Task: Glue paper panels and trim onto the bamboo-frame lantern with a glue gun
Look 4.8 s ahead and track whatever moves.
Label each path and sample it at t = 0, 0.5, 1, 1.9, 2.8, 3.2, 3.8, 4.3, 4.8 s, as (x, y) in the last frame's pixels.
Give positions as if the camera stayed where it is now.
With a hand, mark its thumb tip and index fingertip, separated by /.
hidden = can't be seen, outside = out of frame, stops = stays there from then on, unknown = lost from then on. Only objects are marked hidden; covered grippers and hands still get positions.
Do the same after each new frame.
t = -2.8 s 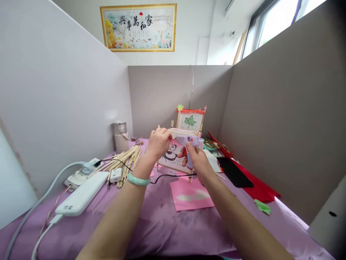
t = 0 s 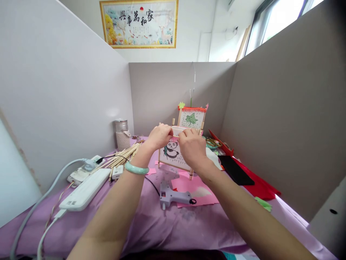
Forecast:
lavender hot glue gun: (170, 195) (170, 195) (170, 195) (170, 195) (196, 155) (186, 139) (181, 139) (181, 146) (167, 188)
left hand: (170, 135)/(171, 137) (170, 135)/(173, 135) (172, 135)/(174, 136) (174, 134)/(180, 133) (162, 134)/(165, 135) stops
right hand: (183, 138)/(182, 139) (185, 138)/(181, 141) (189, 137)/(185, 133) (181, 170)/(179, 168) (193, 161)/(183, 161) (180, 139)/(177, 146) (175, 139)/(172, 147) (174, 149)/(178, 151) (168, 197)/(171, 186)

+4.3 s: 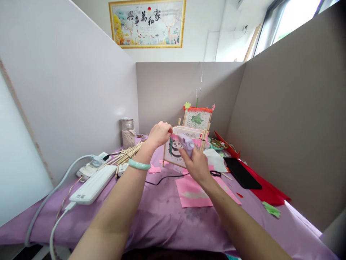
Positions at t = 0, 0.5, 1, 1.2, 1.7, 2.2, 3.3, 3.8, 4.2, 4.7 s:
lavender hot glue gun: (187, 146) (172, 188) (173, 193) stops
left hand: (169, 133)/(171, 135) (169, 132)/(170, 134) (170, 132)/(172, 133) (170, 132)/(172, 132) (170, 132)/(174, 133) (172, 133)/(175, 133) (194, 138)/(197, 136) (192, 131)/(196, 132) (188, 137)/(191, 139) (184, 129)/(188, 128)
right hand: (180, 149)/(183, 151) (172, 197)/(176, 185) (176, 134)/(176, 132) (177, 134)/(177, 135) (178, 134)/(177, 136) (220, 138)/(215, 135) (173, 206)/(176, 191) (173, 205)/(174, 191) (173, 205)/(174, 190) (193, 176)/(190, 174)

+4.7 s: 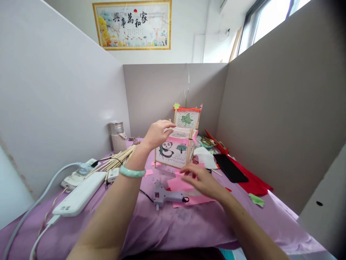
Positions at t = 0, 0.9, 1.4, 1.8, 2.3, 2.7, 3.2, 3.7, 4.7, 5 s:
bamboo-frame lantern with pink trim and panda panel: (175, 148) (173, 148) (172, 146) (172, 146) (172, 144) (169, 143) (167, 143) (166, 143) (168, 138) (168, 133)
left hand: (172, 130)/(176, 128) (154, 148)/(157, 148) (152, 148)/(154, 145) (174, 159)/(166, 162) (158, 153)/(155, 157) (153, 150)/(153, 154) (150, 153)/(151, 155) (148, 153)/(149, 153) (150, 147)/(152, 146) (151, 142)/(152, 139)
right hand: (182, 176)/(180, 174) (193, 151)/(190, 144) (178, 163)/(175, 159) (193, 147)/(193, 143) (188, 150)/(187, 147) (184, 156)/(182, 157) (181, 158)/(180, 160) (180, 160)/(178, 158) (180, 155)/(179, 152) (185, 148)/(183, 144)

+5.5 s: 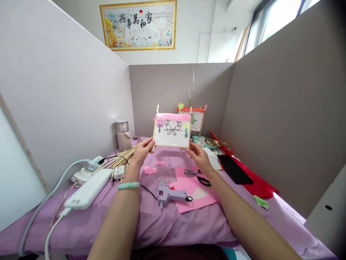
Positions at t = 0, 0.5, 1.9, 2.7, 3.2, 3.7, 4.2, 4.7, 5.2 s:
bamboo-frame lantern with pink trim and panda panel: (172, 131) (173, 130) (165, 143) stops
left hand: (155, 142)/(155, 137) (152, 148)/(154, 146) (147, 148)/(147, 148) (178, 136)/(179, 138) (180, 135)/(180, 137) (182, 135)/(181, 137) (177, 132)/(179, 132) stops
right hand: (188, 150)/(187, 143) (183, 157)/(183, 156) (186, 155)/(183, 157) (186, 155)/(183, 156) (185, 157)/(182, 157) (185, 158)/(182, 158) (185, 158)/(182, 158) (185, 158)/(182, 160) (172, 182)/(173, 179)

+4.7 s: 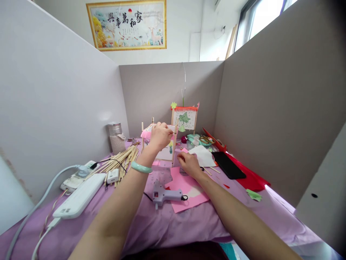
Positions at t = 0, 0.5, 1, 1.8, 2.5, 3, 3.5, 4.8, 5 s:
lavender hot glue gun: (163, 194) (163, 194) (168, 187) (188, 143) (187, 142) stops
right hand: (179, 158)/(177, 159) (167, 182)/(169, 179) (172, 193)/(171, 190) (183, 145)/(182, 151) (181, 144)/(181, 150) (181, 144)/(180, 152) (181, 143)/(180, 151) (181, 147)/(180, 155) (180, 146)/(179, 155)

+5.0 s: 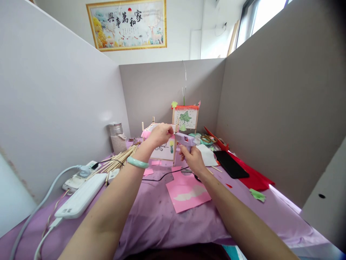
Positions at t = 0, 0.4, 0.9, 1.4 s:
lavender hot glue gun: (185, 142) (190, 146) (190, 147) (167, 178)
right hand: (181, 145)/(180, 154) (185, 148)/(184, 157) (184, 150)/(184, 158) (172, 181)/(168, 177)

